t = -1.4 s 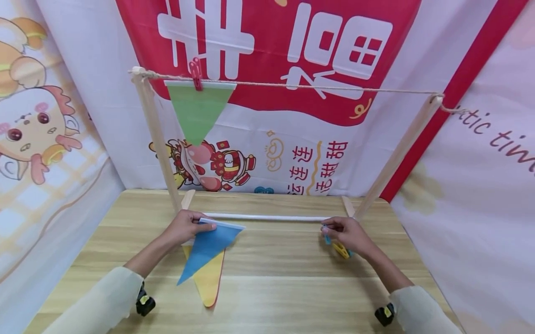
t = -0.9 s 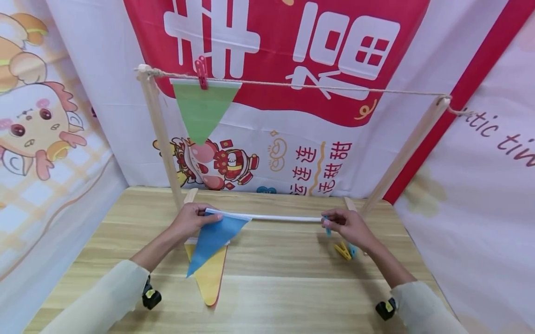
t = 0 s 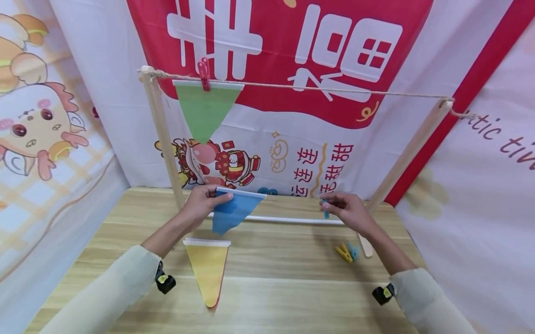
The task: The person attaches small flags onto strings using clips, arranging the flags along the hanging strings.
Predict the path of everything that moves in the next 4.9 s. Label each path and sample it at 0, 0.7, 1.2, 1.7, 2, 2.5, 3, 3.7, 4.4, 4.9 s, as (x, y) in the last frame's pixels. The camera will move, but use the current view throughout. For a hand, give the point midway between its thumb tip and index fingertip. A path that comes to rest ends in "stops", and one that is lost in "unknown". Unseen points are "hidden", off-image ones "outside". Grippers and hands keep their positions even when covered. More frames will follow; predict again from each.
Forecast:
blue triangular flag: (234, 207) (246, 192) (249, 185) (249, 176) (249, 170) (253, 162) (254, 158) (258, 146) (262, 136) (263, 131)
light blue clip: (324, 209) (322, 197) (320, 188) (318, 180) (318, 176) (317, 168) (316, 164) (313, 158) (312, 148) (310, 140)
left hand: (227, 196) (238, 180) (239, 173) (239, 163) (240, 156) (242, 150) (243, 144) (247, 131) (249, 118) (250, 114)
right hand: (317, 202) (315, 190) (312, 181) (310, 172) (310, 170) (308, 162) (307, 157) (304, 151) (302, 138) (302, 129)

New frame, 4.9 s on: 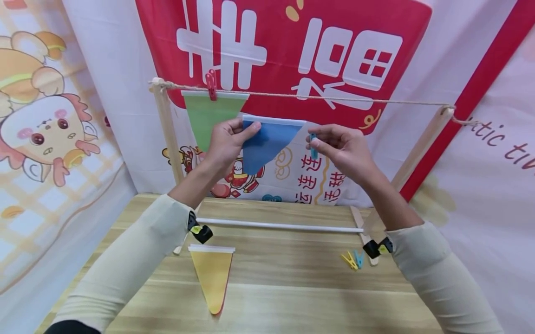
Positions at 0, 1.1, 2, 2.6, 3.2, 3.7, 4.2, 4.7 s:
blue triangular flag: (267, 138) (270, 129) (270, 127) (273, 123) (272, 121) stops
light blue clip: (313, 147) (307, 124) (300, 94) (295, 83) (282, 81) (278, 85) (280, 91) (281, 91)
left hand: (255, 121) (256, 111) (256, 109) (258, 105) (258, 103) stops
right hand: (305, 136) (299, 113) (290, 83) (286, 66) (276, 60) (271, 66) (272, 71) (271, 77)

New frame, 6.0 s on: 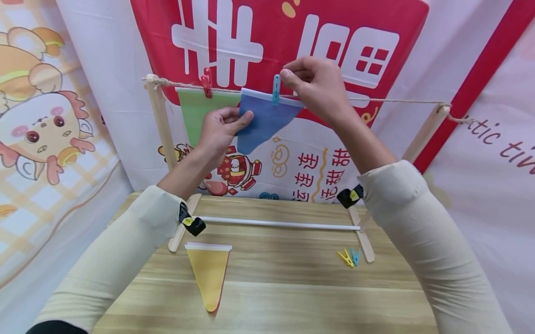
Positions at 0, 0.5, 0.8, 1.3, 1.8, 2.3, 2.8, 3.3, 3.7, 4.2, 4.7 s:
left hand: (247, 112) (243, 124) (242, 132) (240, 142) (240, 154) (237, 159) (238, 162) (239, 169) (240, 176) (237, 187) (235, 196)
right hand: (277, 72) (285, 75) (289, 78) (289, 92) (289, 110) (294, 127) (296, 139) (300, 152) (306, 161) (304, 175) (309, 188)

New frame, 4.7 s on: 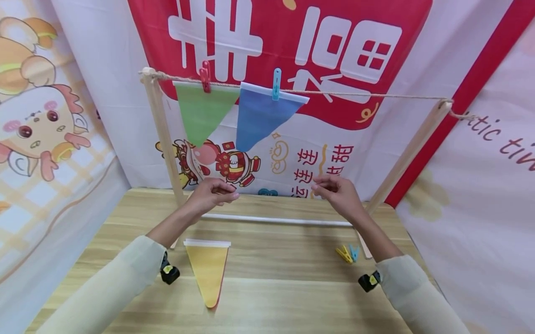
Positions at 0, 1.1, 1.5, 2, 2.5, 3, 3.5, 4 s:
left hand: (234, 193) (222, 207) (218, 217) (216, 225) (212, 231) (205, 239) (202, 242) (200, 243)
right hand: (309, 185) (319, 202) (324, 209) (326, 222) (334, 232) (336, 240) (334, 246) (331, 247)

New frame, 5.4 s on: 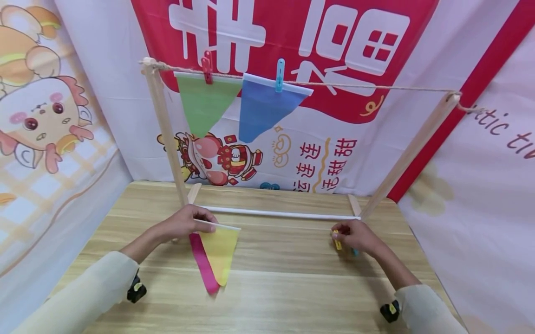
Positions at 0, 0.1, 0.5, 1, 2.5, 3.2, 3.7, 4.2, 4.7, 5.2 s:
yellow triangular flag: (220, 248) (221, 247) (227, 244) (235, 238) (253, 211) (259, 209) (264, 204) (263, 195) (270, 189) (278, 183)
yellow clip: (337, 240) (336, 240) (337, 239) (336, 237) (335, 207) (340, 194) (340, 184) (340, 177) (338, 169) (336, 159)
left hand: (212, 227) (214, 225) (219, 222) (227, 217) (242, 191) (247, 189) (250, 184) (249, 175) (257, 168) (264, 161)
right hand: (328, 234) (328, 234) (328, 233) (326, 231) (324, 202) (329, 189) (330, 179) (329, 173) (328, 164) (324, 152)

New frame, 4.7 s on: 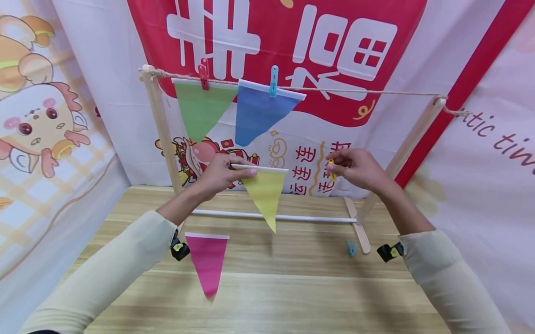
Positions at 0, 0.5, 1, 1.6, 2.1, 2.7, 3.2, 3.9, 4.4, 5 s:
yellow triangular flag: (266, 191) (274, 185) (279, 179) (286, 173) (295, 168) (304, 160) (310, 151) (320, 144) (328, 138) (329, 133)
yellow clip: (332, 171) (329, 161) (328, 154) (329, 144) (332, 129) (336, 120) (337, 112) (342, 103) (344, 96) (347, 85)
left hand: (253, 171) (260, 163) (266, 157) (275, 150) (280, 144) (288, 134) (294, 126) (302, 118) (310, 112) (310, 106)
right hand: (322, 166) (318, 155) (317, 148) (319, 137) (322, 121) (325, 109) (328, 101) (334, 90) (336, 83) (341, 71)

